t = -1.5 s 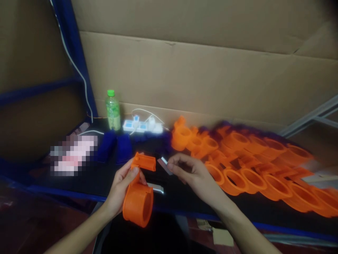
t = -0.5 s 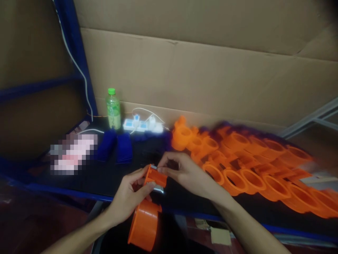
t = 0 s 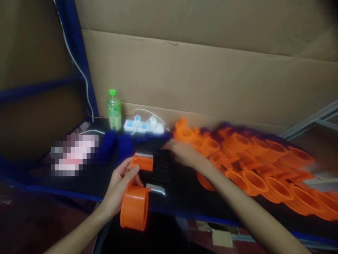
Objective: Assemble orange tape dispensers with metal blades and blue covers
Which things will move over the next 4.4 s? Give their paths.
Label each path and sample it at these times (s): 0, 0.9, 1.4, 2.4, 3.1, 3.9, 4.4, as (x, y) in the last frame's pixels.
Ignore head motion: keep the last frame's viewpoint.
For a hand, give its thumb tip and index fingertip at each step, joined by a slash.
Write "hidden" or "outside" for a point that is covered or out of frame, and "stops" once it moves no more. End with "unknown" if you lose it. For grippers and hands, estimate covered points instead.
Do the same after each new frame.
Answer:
orange tape dispenser: (136, 198) (136, 192) (141, 190) (136, 192) (137, 191) (138, 191) (134, 196)
metal blade: (144, 155) (140, 153) (137, 152) hidden hidden hidden hidden
black plastic strip: hidden (155, 154) (147, 154) (137, 156) (137, 155) (136, 153) (139, 157)
small blue plastic cap: hidden hidden hidden hidden (160, 142) (143, 156) (145, 161)
left hand: (139, 164)/(142, 160) (136, 161)/(138, 160) (138, 161)/(139, 157) (136, 158)/(136, 160) (137, 158)/(137, 157) (135, 156)/(135, 155) (138, 159)/(137, 159)
right hand: (174, 151)/(161, 148) (154, 157)/(150, 153) (157, 157)/(151, 154) (165, 148)/(157, 149) (161, 143)/(157, 142) (149, 162)/(143, 158) (149, 168)/(147, 159)

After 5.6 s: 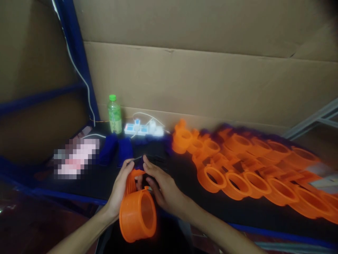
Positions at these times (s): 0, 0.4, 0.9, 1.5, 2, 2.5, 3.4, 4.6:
orange tape dispenser: (137, 206) (139, 215) (133, 203) (128, 193) (134, 188) (138, 191) (143, 191) (141, 189)
black plastic strip: (136, 159) (140, 161) hidden hidden hidden hidden hidden (130, 169)
small blue plastic cap: (139, 165) (141, 168) (131, 168) (121, 160) (121, 158) (124, 162) (131, 176) (133, 181)
blue plastic cover: hidden hidden hidden (126, 144) (139, 147) (143, 167) (148, 175) (152, 183)
left hand: (135, 162)/(134, 160) (138, 163)/(141, 163) (134, 164)/(133, 160) (122, 156)/(123, 158) (122, 155)/(121, 159) (129, 160)/(126, 160) (139, 173)/(125, 164) (144, 185)/(132, 165)
right hand: (149, 180)/(140, 165) (149, 175)/(145, 166) (132, 181)/(121, 152) (128, 145)/(131, 137) (140, 143)/(139, 143) (140, 175)/(140, 157) (150, 182)/(147, 166) (149, 170)/(146, 161)

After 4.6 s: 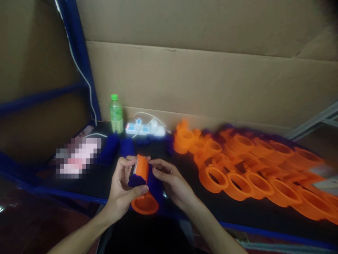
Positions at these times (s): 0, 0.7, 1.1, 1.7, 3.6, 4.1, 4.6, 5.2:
orange tape dispenser: (144, 188) (144, 189) (148, 189) (149, 190) hidden (215, 137) (217, 139) (217, 139)
orange tape dispenser: (199, 147) (199, 147) (199, 147) (199, 147) (199, 147) (199, 147) (199, 143) (202, 124)
metal blade: (136, 166) (140, 170) (144, 178) (145, 180) hidden hidden hidden hidden
black plastic strip: (133, 169) (136, 175) (139, 182) (140, 184) hidden hidden hidden hidden
small blue plastic cap: (135, 181) (138, 187) (142, 197) (144, 199) hidden hidden hidden hidden
blue plastic cover: (154, 183) (158, 187) (161, 192) (162, 193) hidden (211, 127) hidden hidden
left hand: (147, 185)/(135, 165) (152, 193)/(140, 168) (155, 204)/(142, 175) (156, 206)/(144, 177) (147, 173)/(148, 163) (148, 173)/(148, 163) (148, 174)/(149, 165) (144, 171)/(146, 160)
right hand: (152, 170)/(148, 161) (153, 171)/(150, 166) (154, 174)/(151, 169) (155, 174)/(153, 174) unknown

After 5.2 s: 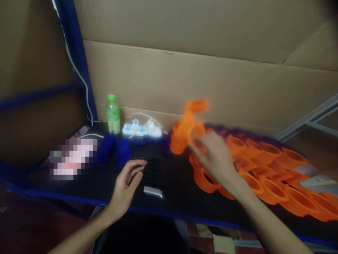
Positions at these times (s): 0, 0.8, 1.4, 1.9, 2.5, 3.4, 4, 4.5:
orange tape dispenser: (194, 125) (136, 181) (138, 186) (135, 197) (137, 203) (133, 195) (136, 192) (142, 199)
metal blade: hidden hidden (156, 191) (162, 165) (164, 169) (141, 155) (138, 154) (138, 158)
black plastic strip: hidden hidden hidden hidden hidden hidden (160, 151) (143, 162)
left hand: (141, 171)/(143, 161) (127, 157)/(129, 151) (132, 159)/(134, 153) (139, 167)/(141, 153) (142, 172)/(144, 156) (138, 166)/(140, 157) (138, 164)/(138, 158) (145, 170)/(143, 159)
right hand: (191, 143)/(193, 143) (162, 197)/(155, 195) (161, 189)/(161, 192) (167, 167)/(168, 171) (169, 170)/(171, 175) (159, 151)/(158, 155) (162, 153)/(159, 148) (148, 165)/(142, 159)

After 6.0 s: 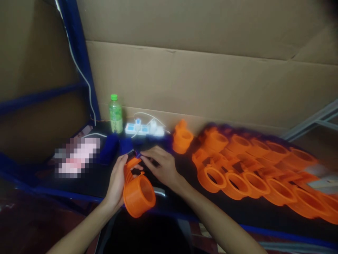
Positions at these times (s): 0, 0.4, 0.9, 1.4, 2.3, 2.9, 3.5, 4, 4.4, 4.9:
orange tape dispenser: (138, 189) (137, 194) (140, 198) (138, 200) (129, 214) (128, 194) (131, 189) (138, 190) (142, 188) (143, 189)
small blue plastic cap: (139, 155) (138, 158) (138, 160) (138, 161) (124, 165) (119, 158) (115, 157) (118, 159) (122, 160) (122, 160)
blue plastic cover: (126, 145) (126, 145) (126, 145) (126, 145) (126, 145) (127, 144) (134, 147) (141, 166) (143, 167) (144, 168)
left hand: (129, 154)/(133, 156) (130, 156)/(132, 157) (131, 158)/(133, 159) (134, 160)/(134, 160) (129, 165)/(131, 156) (123, 153)/(130, 150) (120, 154)/(127, 150) (122, 156)/(125, 147) (126, 155)/(128, 145) (123, 156)/(126, 146)
right hand: (143, 157)/(140, 154) (143, 163)/(139, 162) (144, 166)/(138, 156) (145, 168)/(138, 159) (135, 167)/(125, 159) (130, 144)/(134, 137) (138, 146)/(136, 144) (139, 173)/(136, 156) (140, 174)/(139, 159) (141, 173)/(140, 160)

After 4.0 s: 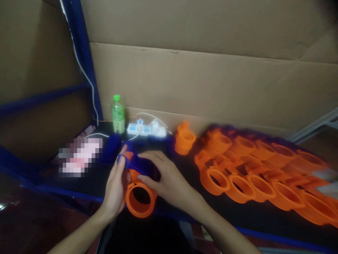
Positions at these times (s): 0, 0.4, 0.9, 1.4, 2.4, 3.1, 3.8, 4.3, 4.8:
orange tape dispenser: (139, 190) (144, 189) (144, 190) (145, 192) (143, 196) (186, 155) (197, 144) (200, 140) (199, 141)
small blue plastic cap: (120, 159) (124, 160) (124, 160) (126, 162) (131, 196) hidden hidden hidden hidden
blue plastic cover: (143, 167) (145, 168) (146, 169) (148, 171) (156, 196) (179, 132) (190, 130) (194, 129) (192, 132)
left hand: (124, 156)/(127, 147) (128, 155)/(130, 145) (125, 156)/(128, 147) (127, 158)/(129, 147) (148, 197)/(136, 153) (139, 166)/(129, 147) (135, 161)/(137, 152) (139, 163)/(140, 156) (143, 166)/(144, 159)
right hand: (141, 174)/(138, 157) (142, 175)/(141, 159) (143, 174)/(142, 160) (145, 173)/(144, 161) (151, 175)/(150, 174) (187, 168)/(192, 141) unknown

